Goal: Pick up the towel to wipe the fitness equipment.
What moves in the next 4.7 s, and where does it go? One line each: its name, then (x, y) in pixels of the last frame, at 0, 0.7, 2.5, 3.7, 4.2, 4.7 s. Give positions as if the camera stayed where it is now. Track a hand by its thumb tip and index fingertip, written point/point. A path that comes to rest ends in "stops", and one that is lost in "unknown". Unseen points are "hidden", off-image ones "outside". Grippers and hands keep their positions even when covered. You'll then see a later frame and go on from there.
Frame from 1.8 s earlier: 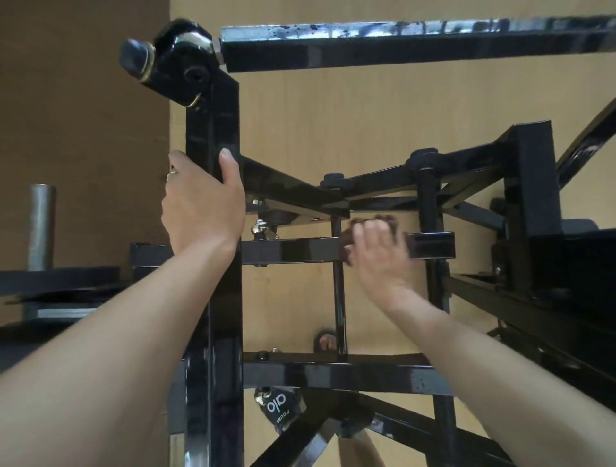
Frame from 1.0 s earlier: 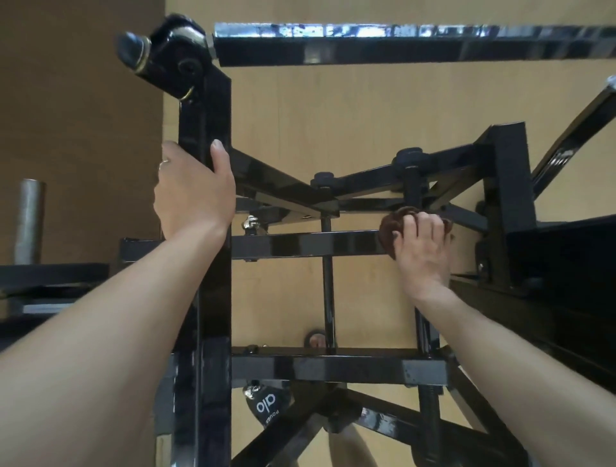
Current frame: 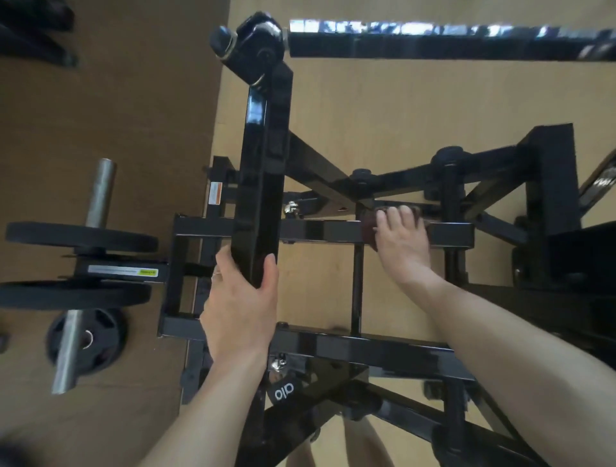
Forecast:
brown towel: (383, 221) (432, 229) (398, 250) (446, 280) (443, 256) (445, 316)
right hand: (383, 255)/(385, 217) (433, 241)/(441, 219) (362, 253)/(374, 241) (436, 303)/(460, 292) (433, 265)/(466, 251) (433, 331)/(461, 316)

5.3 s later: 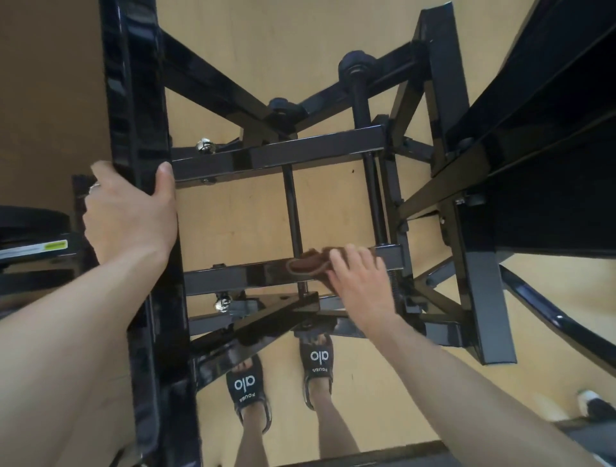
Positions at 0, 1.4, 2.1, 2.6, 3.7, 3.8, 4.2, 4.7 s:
brown towel: (319, 266) (263, 261) (222, 264) (327, 248) (296, 218) (298, 231) (290, 195) (282, 223)
right hand: (332, 272)/(336, 253) (264, 261)/(269, 247) (205, 278)/(212, 258) (320, 244)/(330, 236) (284, 225)/(299, 219) (285, 246)/(302, 240) (277, 189)/(292, 184) (279, 240)/(289, 221)

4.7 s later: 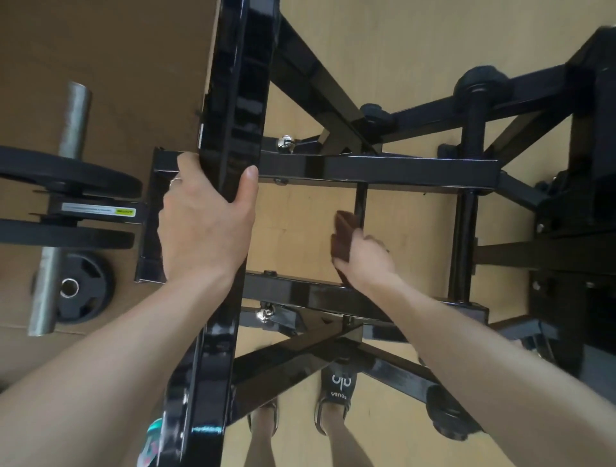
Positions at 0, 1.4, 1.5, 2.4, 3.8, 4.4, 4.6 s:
brown towel: (345, 243) (386, 292) (436, 293) (369, 386) (375, 357) (340, 374) (338, 393)
left hand: (251, 160)/(206, 158) (244, 170)/(195, 157) (234, 169)/(171, 148) (247, 315)/(202, 265) (247, 316)/(200, 265) (244, 315)/(201, 265) (242, 316)/(191, 265)
right hand: (337, 260)/(352, 242) (389, 307)/(399, 288) (434, 305)/(447, 294) (380, 396)/(379, 374) (371, 348)/(377, 345) (339, 357)/(335, 351) (339, 371)/(334, 358)

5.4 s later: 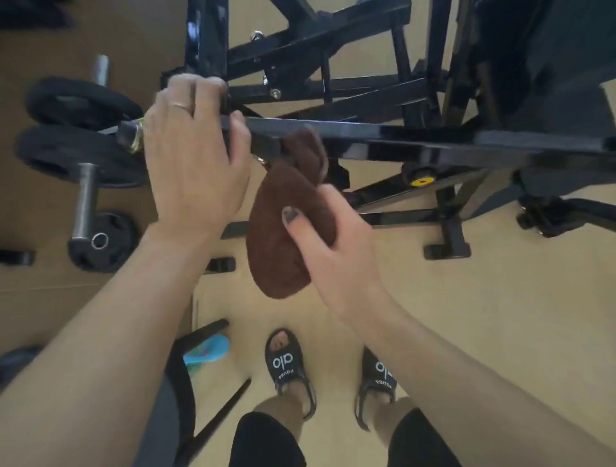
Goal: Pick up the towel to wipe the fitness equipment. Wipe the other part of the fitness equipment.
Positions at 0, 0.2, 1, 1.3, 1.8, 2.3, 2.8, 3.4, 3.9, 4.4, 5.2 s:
brown towel: (288, 217) (310, 263) (292, 245) (284, 233) (247, 223) (265, 226) (253, 237) (205, 242) outside outside outside
left hand: (230, 109)/(219, 96) (256, 210)/(249, 207) (286, 241)/(286, 236) (283, 227)/(280, 226) (241, 223)/(237, 221) (250, 239)/(233, 221) (243, 229)/(227, 217) (191, 235)/(183, 233) outside unknown
right hand: (290, 207)/(288, 207) (311, 248)/(310, 247) (290, 239)/(293, 232) (286, 218)/(284, 223) (242, 213)/(249, 205) (268, 225)/(263, 213) (249, 225)/(245, 224) (203, 223)/(197, 225) outside outside outside

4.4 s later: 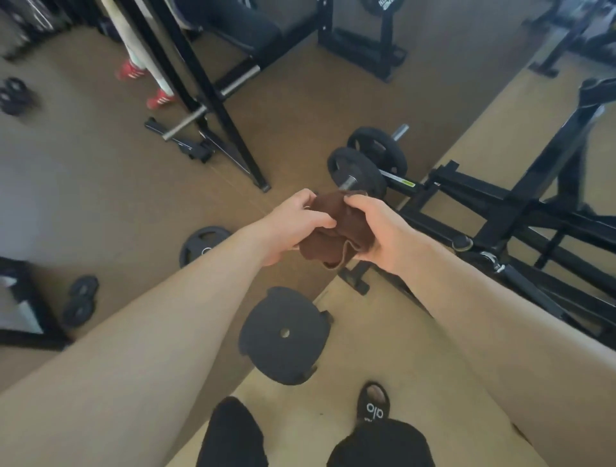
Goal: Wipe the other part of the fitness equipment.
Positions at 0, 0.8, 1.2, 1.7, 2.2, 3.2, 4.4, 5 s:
brown towel: (336, 231) (204, 156) (281, 138) (359, 62) (431, 6) outside (507, 85) (509, 179)
left hand: (333, 220)/(328, 210) (208, 138)/(210, 135) (286, 114)/(293, 112) (371, 40)/(375, 40) outside outside (535, 86)/(535, 104) (527, 193)/(534, 202)
right hand: (344, 201)/(341, 206) (214, 137)/(221, 144) (297, 119)/(305, 135) (377, 51)/(380, 66) (448, 2)/(449, 13) outside (514, 86)/(501, 97) (515, 177)/(510, 184)

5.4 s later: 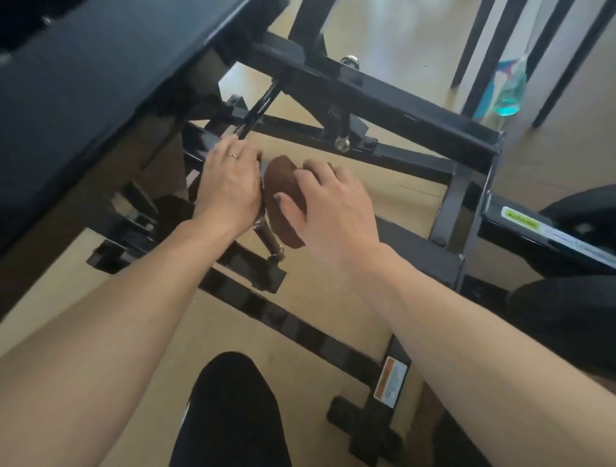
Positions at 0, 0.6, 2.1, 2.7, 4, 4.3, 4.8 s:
brown towel: (290, 199) (285, 201) (290, 207) (274, 203) (465, 187) (495, 207) (471, 147)
left hand: (254, 163)/(254, 157) (258, 165)/(252, 142) (254, 163)/(256, 154) (260, 164)/(255, 153) (391, 168)/(377, 191) stops
right hand: (282, 193)/(296, 180) (273, 191)/(287, 170) (293, 171)/(300, 184) (280, 160)/(286, 175) (486, 155)/(495, 157) (540, 176)/(540, 186) (490, 111)/(502, 108)

